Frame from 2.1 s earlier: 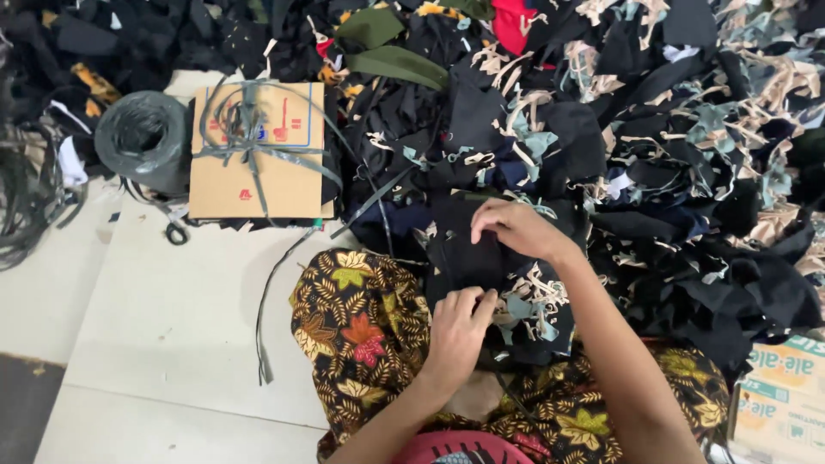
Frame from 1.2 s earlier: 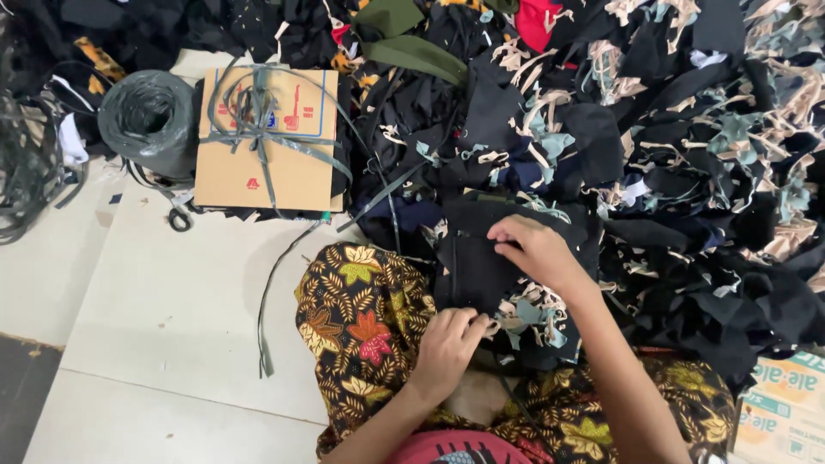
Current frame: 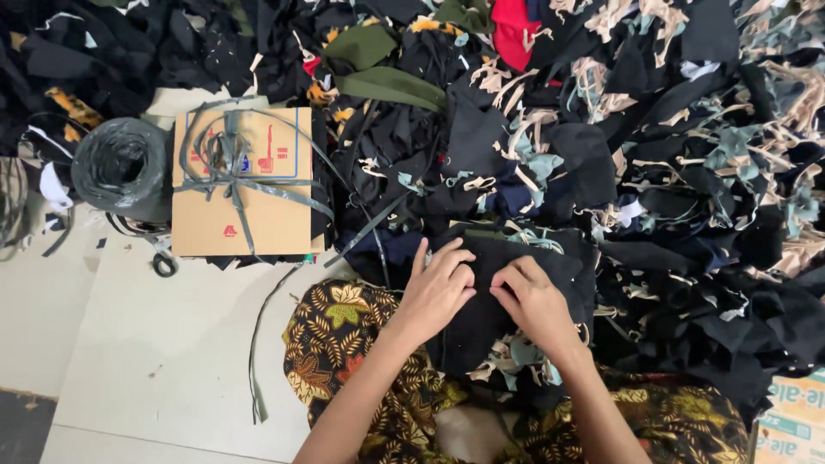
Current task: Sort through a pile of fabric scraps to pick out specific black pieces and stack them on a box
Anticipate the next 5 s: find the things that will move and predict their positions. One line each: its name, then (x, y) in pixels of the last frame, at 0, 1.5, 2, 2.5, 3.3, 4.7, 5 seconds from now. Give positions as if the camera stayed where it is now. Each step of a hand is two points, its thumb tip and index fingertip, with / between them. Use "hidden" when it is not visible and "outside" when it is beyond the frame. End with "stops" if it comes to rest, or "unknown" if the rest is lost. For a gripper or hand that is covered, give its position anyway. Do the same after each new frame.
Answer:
wide black fabric piece: hidden (577, 265) (657, 351) (488, 327) (494, 364) (497, 313) (492, 316)
left hand: (477, 293)/(466, 283) (553, 236)/(553, 212) (637, 329)/(665, 287) (510, 321)/(523, 307) (529, 367)/(548, 347) (584, 371)/(594, 319) (576, 364)/(560, 305)
right hand: (491, 290)/(497, 284) (617, 264)/(626, 237) (709, 372)/(749, 328) (585, 392)/(569, 392) (547, 401)/(544, 401) (576, 318)/(577, 294) (573, 314)/(568, 298)

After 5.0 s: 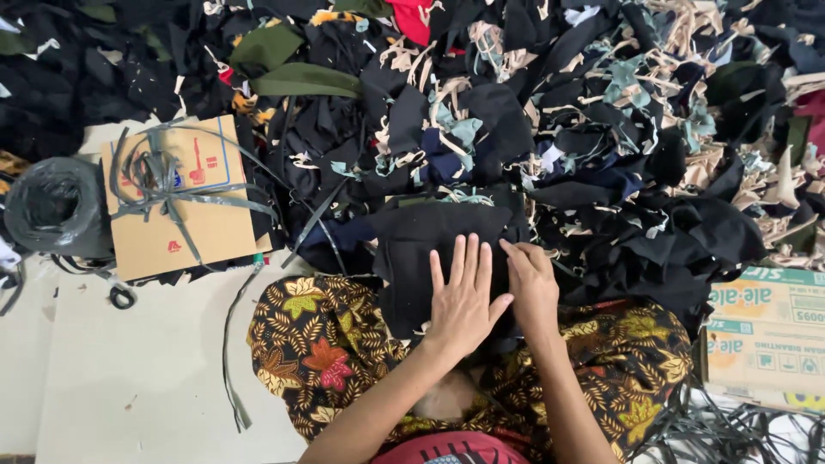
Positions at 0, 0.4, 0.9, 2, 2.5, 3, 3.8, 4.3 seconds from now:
tapered black fabric piece: (406, 119) (406, 119) (403, 119) (470, 276) (457, 284) (453, 297) (444, 289) (441, 280)
small beige fabric scrap: hidden hidden hidden (506, 264) (485, 278) (486, 288) (518, 180) hidden
left hand: (511, 296)/(488, 246) (504, 299)/(487, 251) (409, 154)/(403, 150) (442, 290)/(433, 279) (438, 310)/(430, 300) (427, 332)/(413, 321) (417, 317)/(408, 307) (416, 308)/(407, 299)
right hand: (511, 256)/(503, 243) (514, 258)/(501, 242) (460, 227)/(444, 215) (503, 249)/(497, 239) (480, 268)/(477, 237) (495, 274)/(472, 245) (527, 194)/(538, 164) (465, 297)/(462, 293)

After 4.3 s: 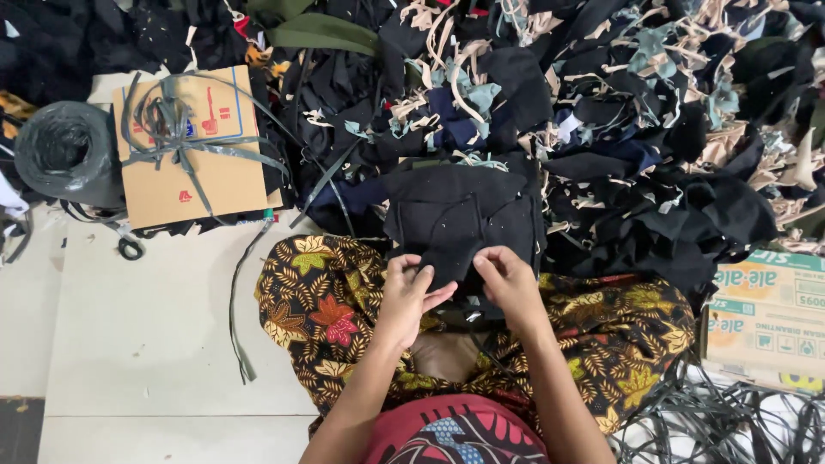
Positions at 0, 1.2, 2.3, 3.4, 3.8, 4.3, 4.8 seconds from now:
tapered black fabric piece: (454, 245) (467, 263) (468, 252) stops
left hand: (429, 269)/(420, 260) (496, 267)/(504, 226) (497, 257)/(502, 212) (477, 219)/(474, 178) (478, 173)/(476, 144) (472, 168)/(462, 164) (469, 162)/(464, 161)
right hand: (479, 260)/(475, 256) (494, 322)/(490, 317) (521, 256)/(518, 229) (478, 163)/(476, 155) (516, 161)/(517, 151) (521, 151)/(516, 144) (482, 163)/(484, 162)

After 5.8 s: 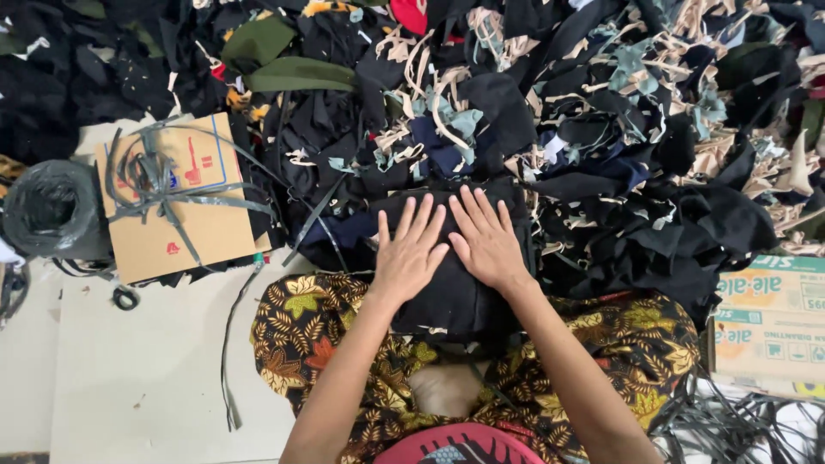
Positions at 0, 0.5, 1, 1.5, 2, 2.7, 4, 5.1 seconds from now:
ale-ale printed cardboard sheet: (773, 317) (773, 317) (773, 317) (773, 317) (773, 317) (773, 317) outside (473, 264)
left hand: (445, 247)/(443, 208) (361, 237)/(366, 225) (384, 235)/(371, 224) (379, 243)/(352, 227) (459, 265)/(447, 225) (657, 304)/(672, 288) (751, 364)/(737, 358) (415, 299)/(372, 266)
right hand: (452, 239)/(452, 200) (451, 237)/(450, 200) (450, 235)/(450, 199) (449, 236)/(449, 200) (457, 264)/(455, 226) (633, 302)/(635, 280) outside (544, 277)/(567, 234)

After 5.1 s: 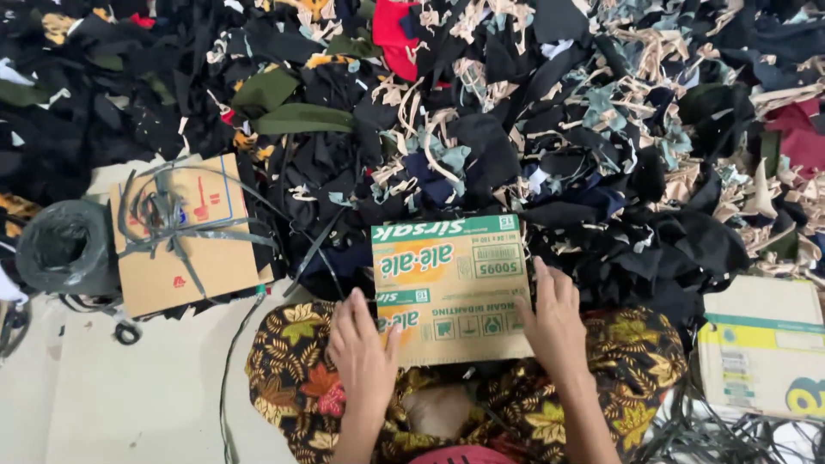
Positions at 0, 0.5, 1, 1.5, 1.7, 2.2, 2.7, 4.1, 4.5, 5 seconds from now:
triangular black fabric piece: (487, 148) (487, 148) (487, 148) (506, 137) (504, 174) (468, 236) (436, 248) (440, 259) stops
tangle of beige and teal scraps: (441, 155) (441, 155) (441, 155) (441, 155) (441, 155) (441, 155) (441, 155) (441, 155) (441, 155) (405, 144)
left hand: (397, 323)/(355, 291) (454, 267)/(452, 234) (446, 268)/(450, 238) (473, 241)/(456, 202) (532, 215)/(471, 145) (422, 225)/(424, 217) (393, 239)/(378, 233) (488, 194)/(481, 196) (411, 187)/(411, 183) (410, 191)/(417, 190)
right hand: (519, 301)/(540, 260) (459, 268)/(460, 235) (486, 230)/(489, 204) (530, 157)/(518, 120) (518, 164)/(506, 141) (494, 214)/(505, 214) (462, 234)/(478, 232) (533, 157)/(543, 129) (482, 157)/(476, 150) (438, 167)/(436, 165)

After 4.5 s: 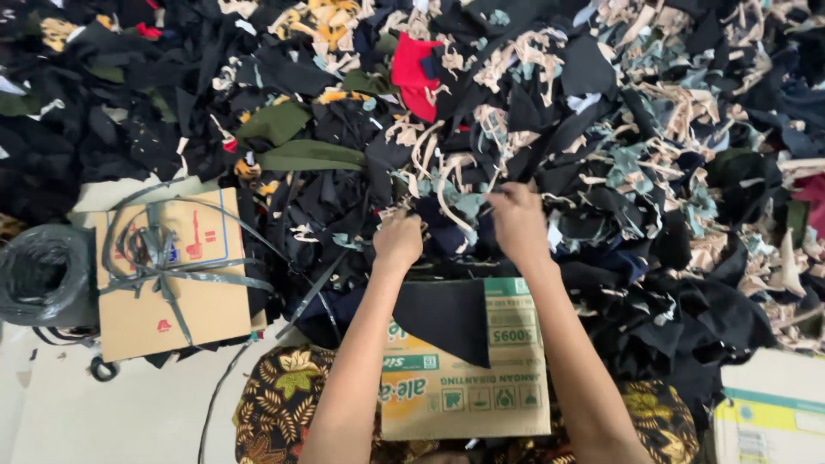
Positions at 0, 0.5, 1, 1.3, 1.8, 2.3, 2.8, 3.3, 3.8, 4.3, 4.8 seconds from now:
long black fabric piece: (387, 161) (387, 161) (387, 161) (387, 161) (392, 186) (426, 197) (405, 226) (391, 238) (369, 249) (411, 302) (461, 448)
long black fabric piece: hidden hidden hidden hidden hidden (419, 176) (411, 197) (392, 205) (369, 266) stops
tangle of beige and teal scraps: (458, 193) (416, 192) (413, 187) (442, 186) (452, 193) (442, 258) stops
left hand: (418, 232)/(418, 226) (416, 238)/(423, 235) (422, 230)/(421, 227) (413, 225)/(415, 236) (401, 190)/(385, 184) (420, 229)/(409, 183) (332, 206)/(357, 209) (345, 228)/(330, 219) (389, 214)/(417, 224) (374, 238)/(369, 249) (433, 364)/(428, 344)
right hand: (494, 207)/(488, 198) (446, 211)/(443, 208) (426, 172)/(426, 163) (463, 223)/(442, 213) (430, 238)/(413, 218) (442, 188)/(451, 166) (463, 195)/(473, 175) (457, 212)/(459, 200) (427, 210)/(428, 207) (500, 318)/(498, 311) (528, 415)/(520, 392)

